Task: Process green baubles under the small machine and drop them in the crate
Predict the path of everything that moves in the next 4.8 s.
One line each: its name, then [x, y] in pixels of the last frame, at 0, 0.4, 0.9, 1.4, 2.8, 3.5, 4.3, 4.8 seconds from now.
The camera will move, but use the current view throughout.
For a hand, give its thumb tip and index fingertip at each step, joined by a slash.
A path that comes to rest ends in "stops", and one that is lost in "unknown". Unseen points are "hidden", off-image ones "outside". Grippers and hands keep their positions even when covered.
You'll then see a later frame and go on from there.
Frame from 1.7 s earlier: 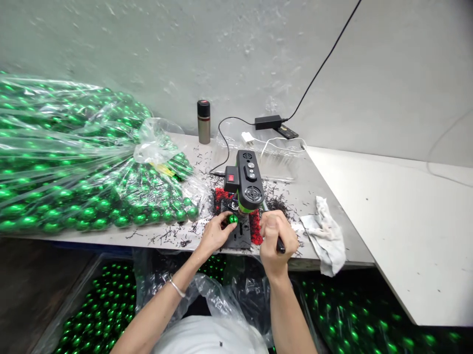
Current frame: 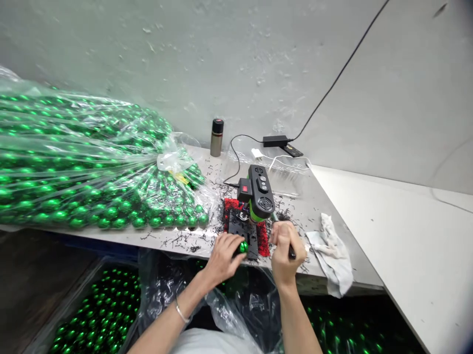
green bauble: hidden hidden [207, 190] [235, 226] [245, 235] [245, 234] hidden hidden
black drill press lever: [286, 241] [280, 249] [279, 249] [289, 238] [272, 253] [274, 253] [278, 250] [283, 246]
left hand: [244, 255]/[246, 240] [202, 197]/[207, 194] [211, 191]/[211, 188] [239, 223]/[237, 218] [247, 239]/[246, 229] [247, 238]/[246, 228] [203, 202]/[202, 201] [220, 211]/[218, 211]
right hand: [281, 230]/[274, 245] [275, 238]/[269, 252] [276, 239]/[267, 253] [285, 224]/[278, 243] [271, 249]/[261, 255] [273, 245]/[264, 254] [275, 240]/[266, 252] [280, 234]/[271, 248]

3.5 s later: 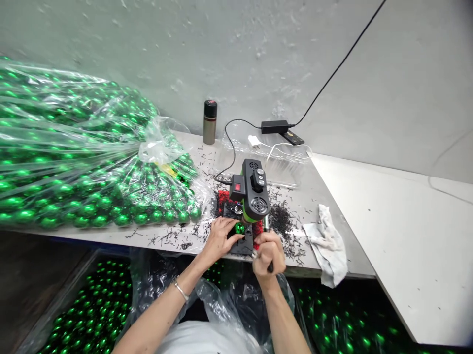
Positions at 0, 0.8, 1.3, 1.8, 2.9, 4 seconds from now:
green bauble: hidden hidden [209, 207] [234, 225] [240, 227] [239, 228]
black drill press lever: [269, 253] [273, 251] [279, 248] [283, 246] [272, 253] [264, 252]
left hand: [241, 232]/[240, 222] [195, 195]/[193, 194] [212, 206]/[210, 206] [238, 228]/[235, 219] [240, 231]/[239, 222] [240, 232]/[239, 222]
right hand: [268, 245]/[258, 254] [270, 240]/[261, 253] [277, 234]/[266, 250] [278, 231]/[269, 247] [269, 246]/[258, 254] [265, 248]/[255, 256]

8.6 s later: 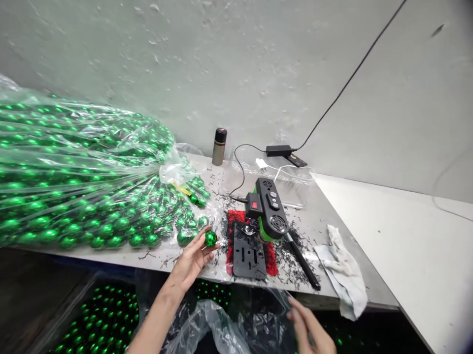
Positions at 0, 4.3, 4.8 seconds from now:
green bauble: [210, 239] [199, 228] [194, 228]
left hand: [209, 236]/[210, 224] [195, 222]/[203, 224] [189, 224]/[198, 219]

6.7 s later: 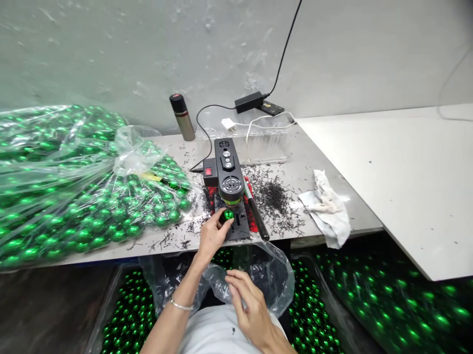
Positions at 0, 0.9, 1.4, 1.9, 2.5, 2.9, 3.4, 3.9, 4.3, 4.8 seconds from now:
green bauble: hidden hidden hidden hidden hidden hidden [202, 206] [231, 215] stops
black drill press lever: [258, 219] [256, 231] [256, 233] [255, 233] [258, 227] [258, 228] [259, 225] [259, 223] [260, 226] [256, 235]
left hand: [231, 219]/[227, 210] [236, 220]/[233, 211] [237, 220]/[234, 210] [237, 218]/[234, 209] [229, 255]/[227, 256] [188, 197]/[187, 192] [203, 206]/[205, 201] [234, 219]/[232, 209] stops
right hand: [234, 289]/[223, 281] [249, 224]/[243, 233] [251, 233]/[246, 238] [252, 227]/[247, 239] [251, 214]/[248, 231] [251, 216]/[247, 233] [252, 214]/[247, 231] [251, 211]/[247, 229] [252, 215]/[247, 231] [251, 231]/[246, 239]

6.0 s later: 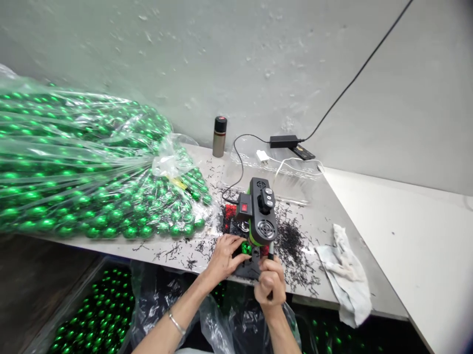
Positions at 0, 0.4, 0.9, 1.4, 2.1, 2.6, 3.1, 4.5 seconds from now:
green bauble: [246, 248] [238, 269] hidden hidden hidden hidden hidden hidden
green bauble: hidden hidden hidden [211, 219] [243, 248] [245, 247] [247, 247] [237, 281]
black drill press lever: [271, 279] [296, 280] [289, 280] [291, 279] [296, 276] [293, 278] [277, 282] [295, 278]
left hand: [250, 255]/[248, 242] [244, 282]/[241, 256] [211, 201]/[211, 199] [212, 218]/[214, 210] [245, 252]/[244, 240] [250, 253]/[248, 242] [251, 255]/[249, 244] [238, 281]/[240, 254]
right hand: [268, 277]/[260, 283] [290, 258]/[282, 279] [285, 262]/[276, 282] [285, 262]/[276, 282] [288, 257]/[281, 276] [287, 262]/[277, 279] [274, 278]/[263, 283] [289, 255]/[282, 278]

